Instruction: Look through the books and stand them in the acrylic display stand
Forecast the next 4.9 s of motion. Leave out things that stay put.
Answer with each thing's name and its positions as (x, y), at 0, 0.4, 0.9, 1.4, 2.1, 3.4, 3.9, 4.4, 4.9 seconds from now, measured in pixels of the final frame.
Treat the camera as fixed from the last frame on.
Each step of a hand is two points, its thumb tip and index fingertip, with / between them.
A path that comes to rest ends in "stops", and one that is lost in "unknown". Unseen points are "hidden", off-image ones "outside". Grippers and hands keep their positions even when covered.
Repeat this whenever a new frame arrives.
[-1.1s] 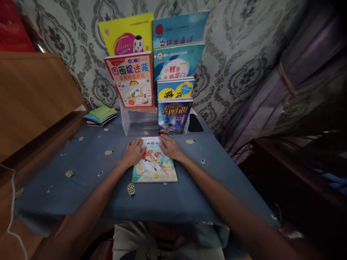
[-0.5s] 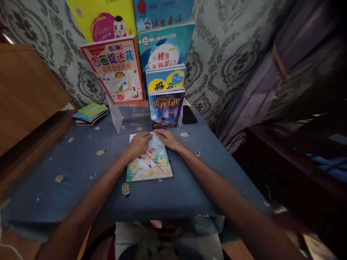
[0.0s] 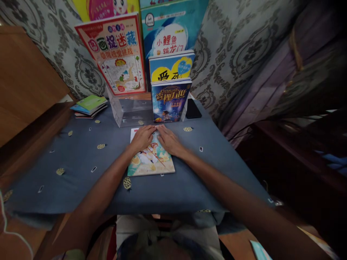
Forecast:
Journey to the West paperback with teal back cover: (150, 152) (150, 152) (150, 152) (150, 152) (150, 152) (145, 154) (144, 156) (138, 157) (138, 157)
left hand: (150, 134)/(158, 129) (151, 133)/(155, 128) (150, 132)/(154, 128) (151, 132)/(154, 128) (151, 131)/(154, 128) (151, 133)/(153, 130) (157, 136)/(152, 136) (163, 147)/(158, 144) (163, 144)/(158, 146)
right hand: (157, 137)/(154, 127) (157, 152)/(156, 138) (159, 139)/(157, 130) (168, 135)/(163, 130) (167, 136)/(162, 133) (165, 135)/(160, 130) (165, 131)/(160, 125) (166, 131)/(161, 131) (169, 127)/(163, 126)

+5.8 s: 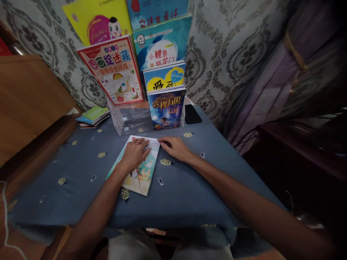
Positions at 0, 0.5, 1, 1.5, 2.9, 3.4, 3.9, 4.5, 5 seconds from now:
Journey to the West paperback with teal back cover: (136, 163) (134, 160) (134, 160) (134, 160) (139, 164) (150, 162) (152, 163) (153, 164) (148, 162)
left hand: (149, 148)/(149, 142) (152, 182)/(150, 163) (146, 180)/(145, 177) (149, 182)/(144, 181) (129, 134)/(131, 135) (135, 131)/(138, 133) (139, 133)/(140, 132) (168, 136)/(169, 130) (143, 147)/(142, 140)
right hand: (161, 143)/(155, 142) (153, 156)/(147, 156) (151, 157)/(148, 160) (151, 160)/(147, 161) (154, 144)/(155, 130) (162, 134)/(159, 136) (165, 130)/(160, 137) (167, 129)/(159, 137) (163, 136)/(160, 130)

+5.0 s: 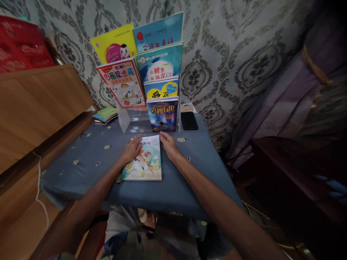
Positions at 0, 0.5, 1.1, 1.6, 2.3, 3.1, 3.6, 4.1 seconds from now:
left hand: (141, 145)/(142, 139) (150, 166)/(158, 160) (147, 173)/(155, 172) (132, 149)/(130, 140) (129, 143)/(131, 140) (126, 165)/(131, 161) (127, 167)/(134, 166) (127, 167)/(134, 165)
right hand: (158, 137)/(157, 132) (158, 144)/(152, 140) (155, 156)/(152, 148) (155, 164)/(153, 154) (154, 154)/(154, 144) (159, 157)/(151, 156) (132, 154)/(129, 148) (145, 152)/(148, 142)

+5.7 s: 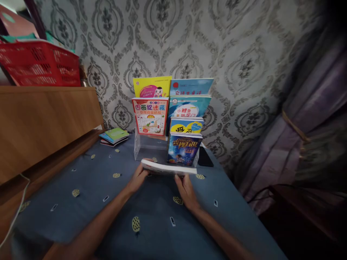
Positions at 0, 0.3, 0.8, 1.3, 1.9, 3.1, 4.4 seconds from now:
Journey to the West paperback with teal back cover: (167, 170) (168, 171) (162, 166) (159, 163) (152, 103) (151, 112) (152, 116)
right hand: (176, 174)/(174, 169) (176, 175)/(178, 165) (173, 173)/(172, 170) (171, 166)/(169, 160) (165, 107)/(163, 105) (165, 100)/(164, 87) (169, 103)/(162, 102)

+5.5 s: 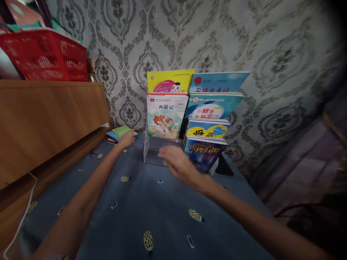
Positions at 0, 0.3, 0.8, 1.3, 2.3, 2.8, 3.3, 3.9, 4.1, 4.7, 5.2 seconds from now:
small green paperback with guitar boy cover: (123, 132) (123, 132) (127, 130) (122, 145) (160, 216) (171, 208) stops
left hand: (134, 135)/(135, 128) (129, 142)/(126, 135) (128, 140)/(125, 136) (117, 154)/(120, 150) (137, 233)/(153, 219) (163, 246)/(170, 229) (159, 197)/(161, 185) (161, 185)/(161, 177) (161, 185)/(162, 179) (174, 231)/(175, 220) (176, 248)/(176, 221)
right hand: (168, 159)/(155, 156) (157, 191)/(149, 183) (158, 190)/(151, 184) (156, 191)/(149, 187) (158, 204)/(151, 197) (157, 197)/(153, 186) (179, 186)/(175, 176) (180, 188)/(175, 178) (181, 195)/(175, 185) (184, 238)/(174, 216) (181, 250)/(175, 216)

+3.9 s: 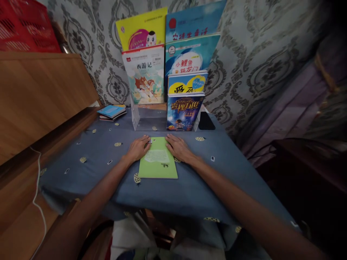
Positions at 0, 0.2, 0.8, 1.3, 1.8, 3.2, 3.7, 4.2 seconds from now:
small green paperback with guitar boy cover: (158, 157) (158, 157) (158, 157) (158, 157) (157, 154) (160, 149) (161, 154) (161, 154)
left hand: (150, 144)/(151, 139) (150, 144)/(151, 140) (158, 169)/(160, 163) (160, 180)/(161, 164) (157, 172)/(159, 168) (151, 133)/(151, 137) (149, 143)/(150, 141) (154, 141)/(157, 141)
right hand: (166, 144)/(164, 138) (167, 148)/(163, 143) (166, 173)/(159, 161) (164, 179)/(159, 161) (170, 169)/(160, 162) (172, 141)/(171, 145) (176, 147)/(173, 143) (178, 145)/(173, 141)

